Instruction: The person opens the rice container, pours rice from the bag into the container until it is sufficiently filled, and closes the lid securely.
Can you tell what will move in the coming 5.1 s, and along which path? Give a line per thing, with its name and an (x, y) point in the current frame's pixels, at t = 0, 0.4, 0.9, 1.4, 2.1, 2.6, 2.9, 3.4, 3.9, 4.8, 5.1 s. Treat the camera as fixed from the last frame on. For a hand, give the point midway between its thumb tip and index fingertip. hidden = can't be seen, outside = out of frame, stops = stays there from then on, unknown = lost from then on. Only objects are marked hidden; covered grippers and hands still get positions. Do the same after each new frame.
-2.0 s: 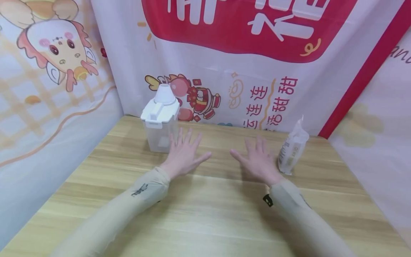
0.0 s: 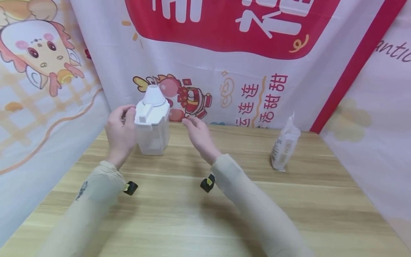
clear plastic rice container with white lid: (153, 123) (153, 123) (153, 123) (150, 122) (150, 121) (151, 122) (150, 122) (149, 122) (152, 122) (163, 124) (166, 125)
left hand: (131, 107) (120, 108) (123, 108) (126, 109) (129, 111) (129, 111) (129, 111) (130, 111) (131, 111) (140, 114) (144, 115)
right hand: (183, 116) (173, 116) (168, 115) (164, 114) (159, 114) (160, 115) (160, 115) (157, 116) (159, 117) (168, 120) (172, 122)

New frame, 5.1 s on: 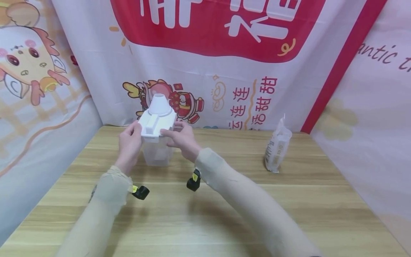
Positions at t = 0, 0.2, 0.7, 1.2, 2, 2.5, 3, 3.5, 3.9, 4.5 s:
clear plastic rice container with white lid: (157, 132) (159, 132) (164, 133) (169, 135) (184, 138) (190, 141) (192, 142) (194, 142) (197, 143) (205, 147)
left hand: (135, 121) (137, 120) (143, 122) (149, 124) (165, 129) (172, 130) (173, 131) (175, 130) (180, 131) (187, 137)
right hand: (164, 127) (166, 127) (173, 129) (178, 130) (193, 134) (199, 136) (202, 137) (204, 138) (208, 139) (216, 144)

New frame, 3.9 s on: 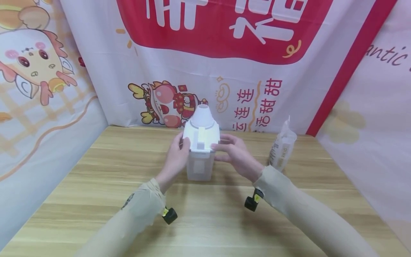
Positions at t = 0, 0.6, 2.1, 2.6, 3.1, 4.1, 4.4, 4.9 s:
clear plastic rice container with white lid: (201, 145) (209, 149) (212, 152) (212, 154) (211, 158) stops
left hand: (183, 133) (191, 138) (194, 143) (194, 144) (194, 148) stops
right hand: (212, 141) (219, 146) (222, 148) (221, 148) (222, 151) (222, 146) stops

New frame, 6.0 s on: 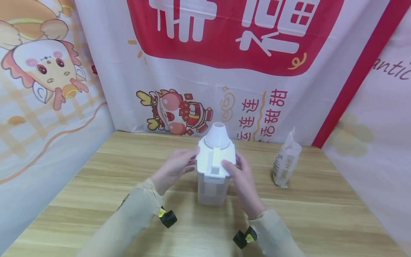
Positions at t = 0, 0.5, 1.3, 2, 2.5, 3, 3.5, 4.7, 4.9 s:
left hand: (198, 150) (199, 150) (199, 149) (196, 149) (195, 149) (195, 149) (194, 148) (206, 148) (206, 150)

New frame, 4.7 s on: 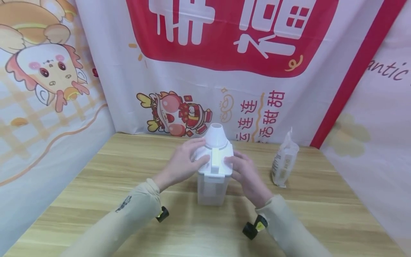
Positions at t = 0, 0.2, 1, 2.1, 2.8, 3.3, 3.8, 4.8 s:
right hand: (225, 154) (231, 154) (230, 153) (230, 153) (231, 153) (231, 154) (231, 155) (226, 139)

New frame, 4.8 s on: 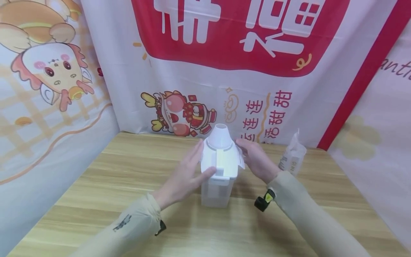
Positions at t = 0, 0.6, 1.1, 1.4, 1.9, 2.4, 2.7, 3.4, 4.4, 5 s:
left hand: (206, 154) (206, 162) (203, 159) (198, 152) (192, 143) (191, 142) (191, 141) (191, 143) (187, 149) (182, 149)
right hand: (231, 140) (227, 141) (236, 143) (237, 145) (238, 153) (234, 155) (235, 156) (235, 158) (235, 153) (235, 152)

